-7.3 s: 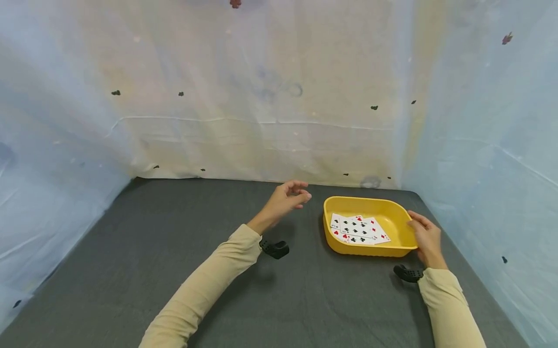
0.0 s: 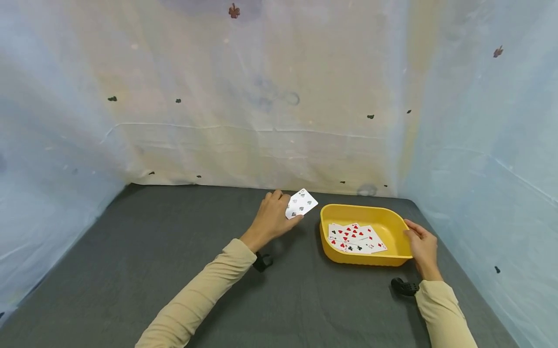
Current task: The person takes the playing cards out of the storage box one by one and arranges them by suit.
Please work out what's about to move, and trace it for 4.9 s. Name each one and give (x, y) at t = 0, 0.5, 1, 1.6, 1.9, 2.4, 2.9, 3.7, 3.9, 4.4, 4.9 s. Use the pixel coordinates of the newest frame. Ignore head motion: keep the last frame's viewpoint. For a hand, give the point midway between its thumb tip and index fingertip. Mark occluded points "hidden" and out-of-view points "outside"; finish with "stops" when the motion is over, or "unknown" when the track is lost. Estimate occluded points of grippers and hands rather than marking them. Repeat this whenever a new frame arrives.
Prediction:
six of spades playing card: (298, 206) (278, 207) (253, 207) (219, 207) (205, 209) (188, 214) (184, 218) (184, 224) stops
left hand: (293, 211) (272, 212) (248, 211) (213, 211) (199, 215) (183, 220) (177, 224) (177, 232) (177, 231) (178, 232) (182, 219)

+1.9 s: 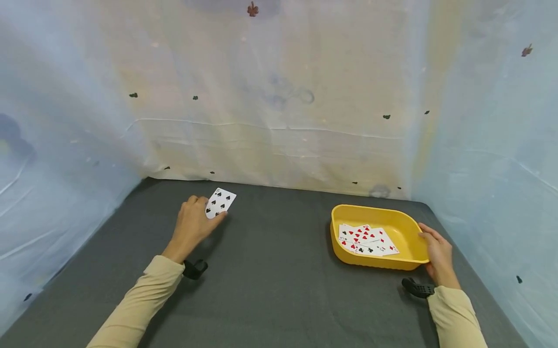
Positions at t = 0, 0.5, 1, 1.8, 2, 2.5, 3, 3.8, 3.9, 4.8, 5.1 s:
six of spades playing card: (218, 205) (202, 209) (197, 213) (197, 218) stops
left hand: (212, 211) (196, 215) (190, 218) (190, 226) (190, 225) (191, 226) (195, 213) (222, 204) (226, 204) (266, 202) (279, 202)

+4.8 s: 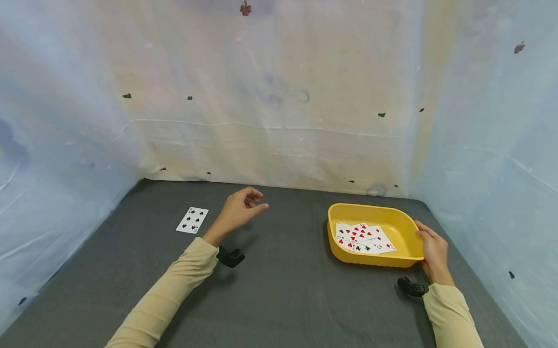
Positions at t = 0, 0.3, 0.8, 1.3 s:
left hand: (262, 202) (276, 202) (296, 202) (314, 203)

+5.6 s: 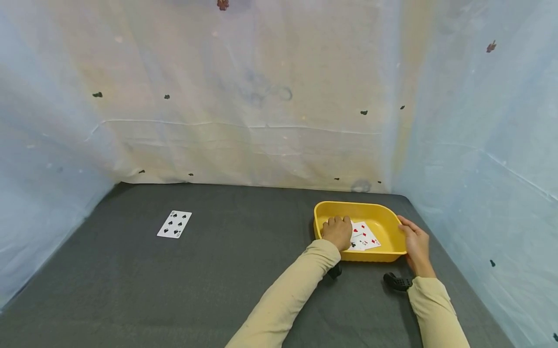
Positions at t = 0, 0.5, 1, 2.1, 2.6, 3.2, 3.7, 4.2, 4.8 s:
eight of hearts playing card: (346, 232) (346, 232) (346, 232) (348, 230) (349, 226) (351, 223) (351, 219) (344, 216) (330, 212)
left hand: (344, 234) (343, 233) (345, 234) (345, 234) (348, 229) (349, 225) (346, 221) (339, 220) (324, 214)

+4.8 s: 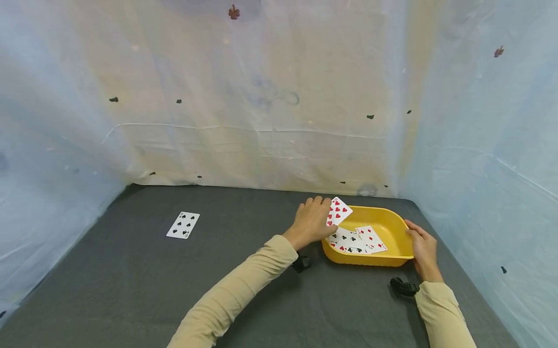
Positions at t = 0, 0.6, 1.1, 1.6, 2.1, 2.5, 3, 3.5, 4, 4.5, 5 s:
eight of hearts playing card: (336, 214) (310, 209) (289, 208) (267, 208) (247, 210) (231, 214) (219, 220) (216, 225) stops
left hand: (330, 216) (306, 211) (285, 212) (262, 212) (241, 214) (226, 219) (214, 225) (211, 228) (209, 230) (209, 234) (212, 226)

